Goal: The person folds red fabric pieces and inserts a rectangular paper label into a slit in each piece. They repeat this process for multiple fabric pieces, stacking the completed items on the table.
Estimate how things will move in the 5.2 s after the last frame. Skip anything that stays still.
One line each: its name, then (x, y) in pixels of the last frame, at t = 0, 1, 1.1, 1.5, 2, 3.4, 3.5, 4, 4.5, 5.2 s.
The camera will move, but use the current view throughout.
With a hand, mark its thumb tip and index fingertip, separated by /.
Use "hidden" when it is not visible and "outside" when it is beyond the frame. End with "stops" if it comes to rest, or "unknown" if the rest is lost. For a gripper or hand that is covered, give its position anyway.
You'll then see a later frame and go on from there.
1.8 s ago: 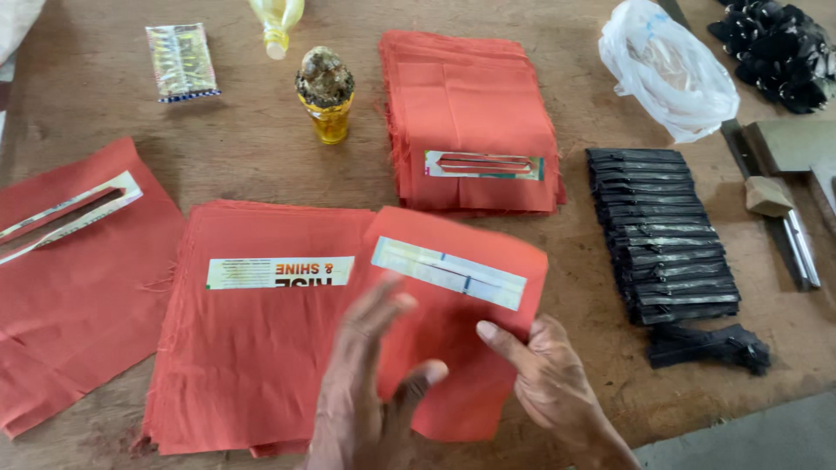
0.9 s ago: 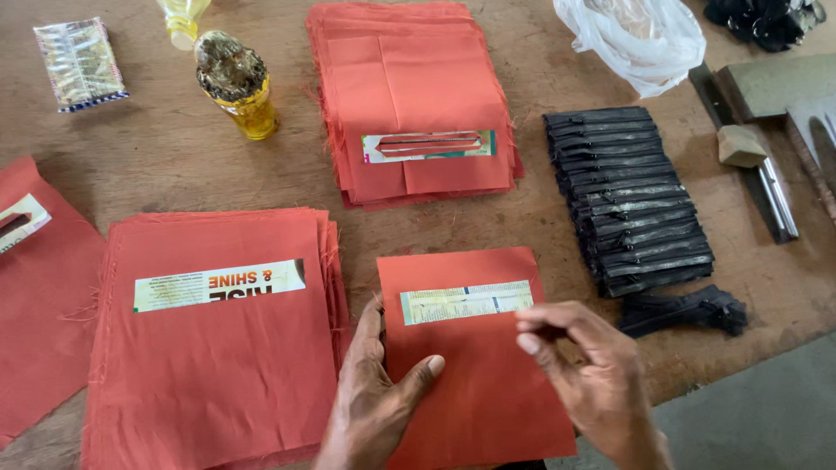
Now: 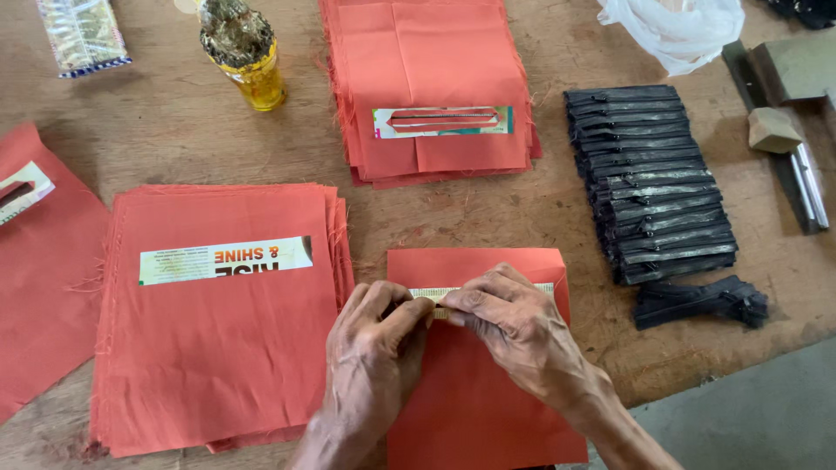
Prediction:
left hand: (427, 316)/(431, 302) (424, 338)/(430, 321) (424, 340)/(432, 321) (424, 346)/(433, 322) (423, 354)/(433, 329) (430, 312)/(417, 288) (431, 312)/(416, 288) (451, 317)/(428, 279) (450, 320)/(419, 289) (447, 321)/(421, 290)
right hand: (456, 317)/(447, 298) (466, 342)/(446, 313) (470, 343)/(450, 314) (470, 346)/(450, 315) (470, 354)/(449, 322) (492, 341)/(469, 310) (494, 342)/(470, 311) (497, 346)/(467, 308) (528, 355)/(496, 318) (551, 357)/(519, 320)

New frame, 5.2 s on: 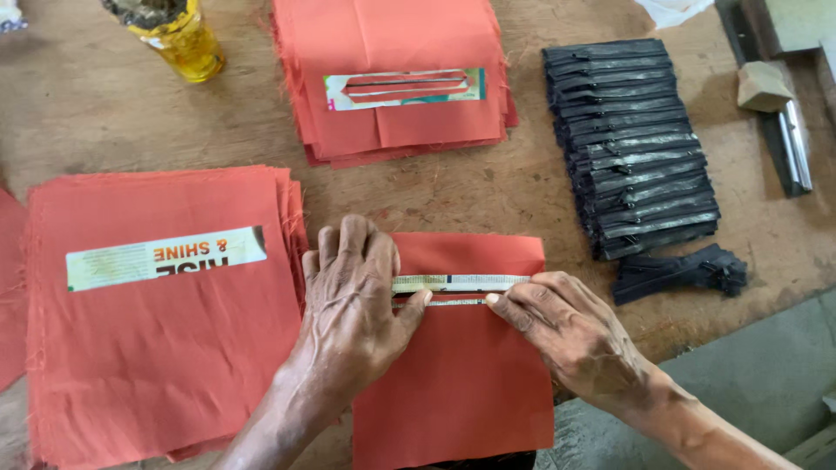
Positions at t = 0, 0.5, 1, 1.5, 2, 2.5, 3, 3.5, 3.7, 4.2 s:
red fabric piece with slit paper label: (453, 347) (451, 346) (478, 337) (458, 340) stops
left hand: (424, 298)/(395, 269) (393, 295)/(372, 275) (409, 301)/(383, 258) (411, 309)/(393, 251) (427, 291)/(405, 245) (428, 291)/(405, 256) (462, 291)/(431, 240) (386, 297)/(362, 254) (393, 293)/(368, 256) (401, 292)/(376, 252)
right hand: (532, 329)/(498, 294) (547, 317)/(508, 293) (560, 302)/(555, 289) (505, 286)/(509, 275) (450, 286)/(453, 277) (473, 289)/(478, 283) (505, 290)/(516, 282) (488, 296)/(494, 290) (438, 289)/(445, 285) (420, 290)/(432, 283)

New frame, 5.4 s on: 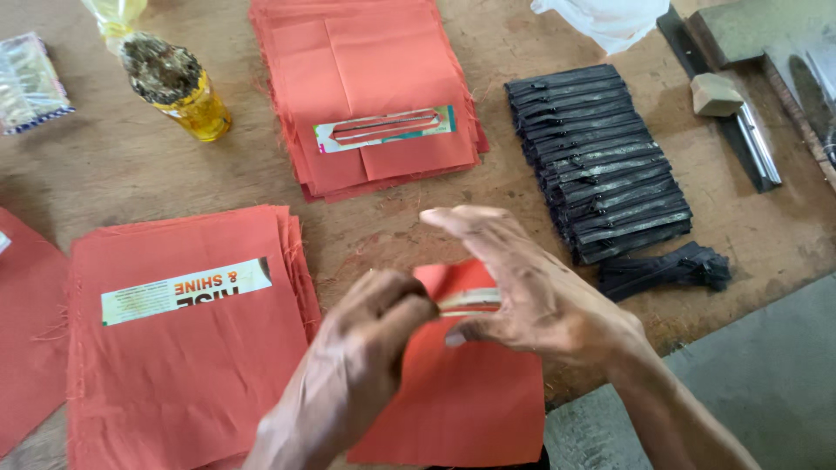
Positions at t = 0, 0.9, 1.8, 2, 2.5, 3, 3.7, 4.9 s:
red fabric piece with slit paper label: (457, 366) (469, 222) (460, 235) (464, 240) (462, 256) (463, 261) (466, 264) (468, 268)
left hand: (398, 328)/(433, 300) (415, 315)/(390, 314) (395, 351)/(386, 335) (401, 319)/(390, 300) (417, 330)/(425, 303) (413, 332)/(420, 316) (393, 356)/(424, 325) (424, 327)/(412, 303)
right hand: (443, 335)/(427, 218) (548, 265)/(599, 219) (450, 315)/(442, 291) (449, 312)/(434, 285) (457, 324)/(436, 295) (470, 335)/(438, 311) (474, 349)/(443, 320) (479, 357)/(454, 324)

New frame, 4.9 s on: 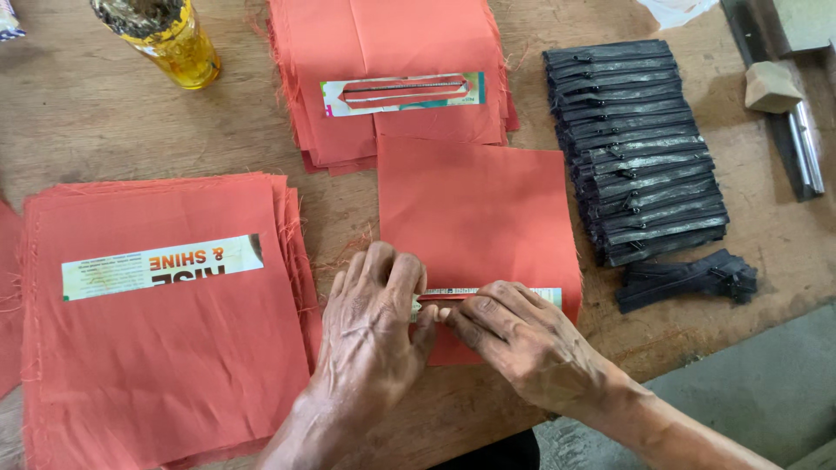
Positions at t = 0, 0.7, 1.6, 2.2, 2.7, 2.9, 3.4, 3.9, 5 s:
red fabric piece with slit paper label: (477, 251) (475, 252) (466, 257) (468, 253) (458, 264) (463, 262) (476, 262) (472, 262) (464, 250)
left hand: (426, 311)/(416, 286) (420, 312)/(410, 296) (448, 384)/(467, 310) (443, 374)/(467, 305) (422, 368)/(433, 322) (398, 310)/(372, 285) (420, 319)/(390, 282) (418, 318)/(387, 280) (391, 296)/(386, 274)
right hand: (481, 346)/(457, 310) (519, 346)/(490, 304) (532, 347)/(506, 309) (567, 339)/(548, 305) (505, 342)/(509, 323) (455, 319)/(460, 306) (450, 315)/(460, 302) (512, 321)/(525, 316) (569, 279)/(594, 245)

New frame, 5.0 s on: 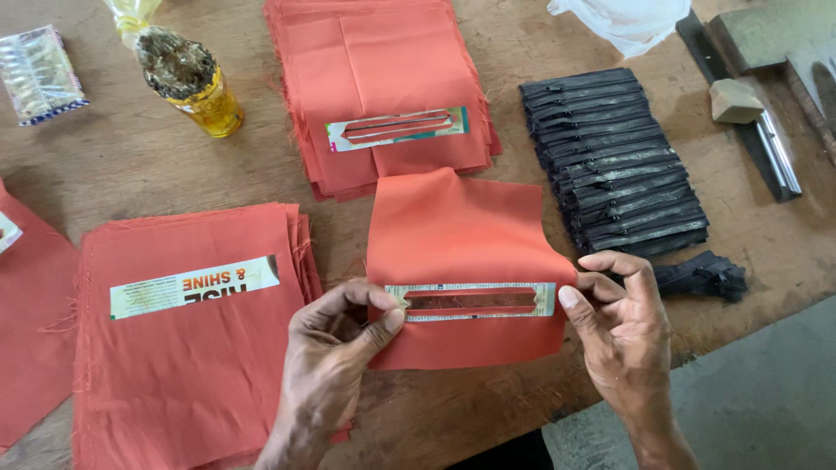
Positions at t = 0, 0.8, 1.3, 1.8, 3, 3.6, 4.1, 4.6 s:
red fabric piece with slit paper label: (464, 270) (452, 279) (452, 278) (435, 272) (416, 283) (405, 288) (401, 293) (399, 281)
left hand: (396, 315)/(390, 295) (407, 325)/(388, 305) (398, 324)/(371, 307) (365, 321)/(325, 257) (353, 327)/(319, 276) (338, 329)/(305, 276) (333, 328)/(304, 265) (363, 320)/(363, 290)
right hand: (565, 293)/(586, 259) (558, 310)/(565, 281) (557, 306)/(565, 276) (549, 318)/(537, 288) (487, 332)/(494, 284) (479, 329)/(475, 291) (485, 330)/(482, 284) (476, 314)/(492, 276)

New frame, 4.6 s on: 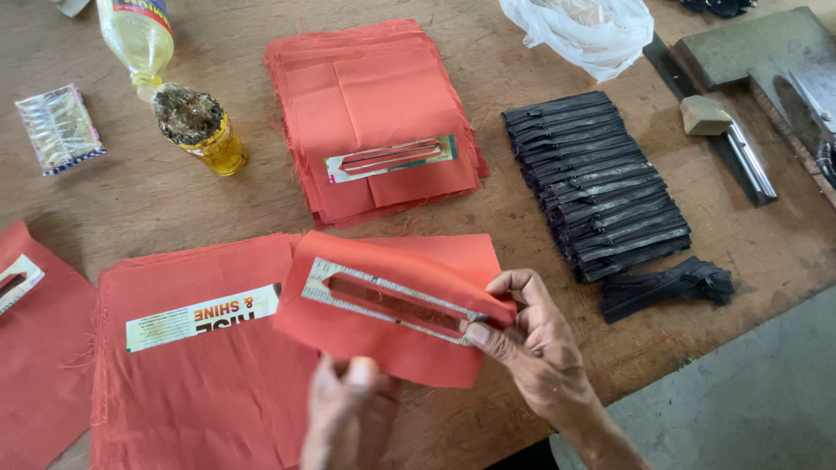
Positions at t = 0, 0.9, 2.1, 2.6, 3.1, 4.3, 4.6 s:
red fabric piece with slit paper label: (398, 303) (392, 308) (444, 320) (456, 333) (439, 62) (374, 112) (374, 111)
left hand: (365, 343)/(364, 313) (446, 342)/(418, 306) (382, 339)/(375, 305) (394, 369)/(401, 313) (325, 145)/outside (308, 129)/(301, 117) (315, 136)/(310, 134)
right hand: (474, 330)/(488, 293) (468, 350)/(479, 307) (533, 345)/(536, 300) (554, 340)/(540, 303) (601, 104)/(619, 6) (462, 217)/(427, 181) (451, 197)/(423, 178)

